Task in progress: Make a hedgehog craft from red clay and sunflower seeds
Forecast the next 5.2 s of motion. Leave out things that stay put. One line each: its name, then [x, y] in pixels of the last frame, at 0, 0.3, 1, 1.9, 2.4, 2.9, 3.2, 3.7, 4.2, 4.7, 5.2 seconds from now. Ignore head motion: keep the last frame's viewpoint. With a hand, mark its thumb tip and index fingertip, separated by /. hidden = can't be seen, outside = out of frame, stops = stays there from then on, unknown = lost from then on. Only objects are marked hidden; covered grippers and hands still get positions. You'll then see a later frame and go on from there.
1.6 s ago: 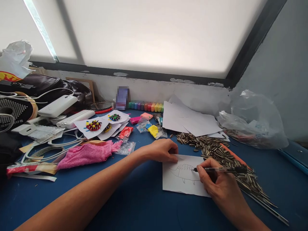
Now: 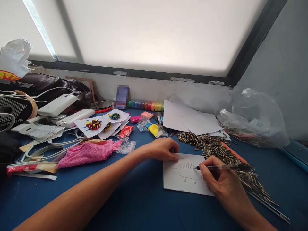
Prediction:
right hand: [199, 164]/[203, 174] [200, 164]/[203, 174] [203, 164]/[208, 175] [202, 164]/[206, 174] [202, 164]/[206, 174] [205, 164]/[209, 174] [204, 164]/[208, 174] [203, 164]/[208, 174] [205, 164]/[210, 175] [202, 163]/[207, 173] [201, 164]/[206, 173]

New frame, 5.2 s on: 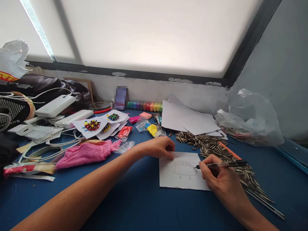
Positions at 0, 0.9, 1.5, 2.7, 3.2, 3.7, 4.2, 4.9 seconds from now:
black and clear pen: [221, 165] [224, 166] [217, 166] [208, 165] [209, 165] [215, 166] [212, 165] [211, 166]
left hand: [172, 159]/[171, 157] [172, 159]/[171, 157] [178, 156]/[177, 156] stops
right hand: [199, 162]/[204, 171] [201, 162]/[206, 173] [193, 163]/[196, 172] [188, 163]/[191, 173] [188, 163]/[192, 173] [193, 162]/[196, 171] [190, 163]/[193, 172] [191, 164]/[193, 171]

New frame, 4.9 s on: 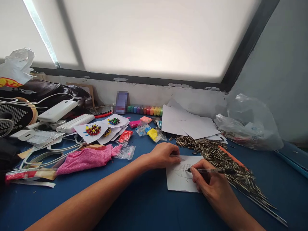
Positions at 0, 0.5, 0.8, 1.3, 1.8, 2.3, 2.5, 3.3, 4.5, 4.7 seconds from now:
black and clear pen: [211, 171] [213, 171] [217, 170] [213, 170] [214, 170] [214, 171] [217, 171] stops
right hand: [191, 169]/[193, 176] [192, 167]/[194, 177] [194, 166]/[197, 176] [193, 167]/[196, 176] [192, 167]/[195, 176] [193, 168]/[196, 177] [195, 168]/[198, 177] stops

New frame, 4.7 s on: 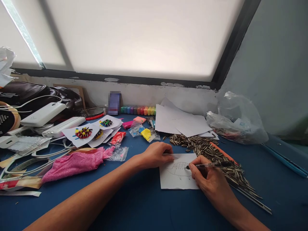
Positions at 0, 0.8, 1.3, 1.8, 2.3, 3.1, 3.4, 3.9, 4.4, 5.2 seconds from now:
black and clear pen: [208, 166] [208, 166] [211, 165] [210, 164] [210, 165] [212, 164] stops
right hand: [189, 164]/[192, 173] [190, 164]/[193, 174] [192, 163]/[196, 172] [191, 163]/[195, 172] [191, 164]/[195, 172] [194, 162]/[197, 171] [193, 162]/[196, 171] [193, 163]/[197, 171] [197, 161]/[201, 170] [195, 162]/[200, 171]

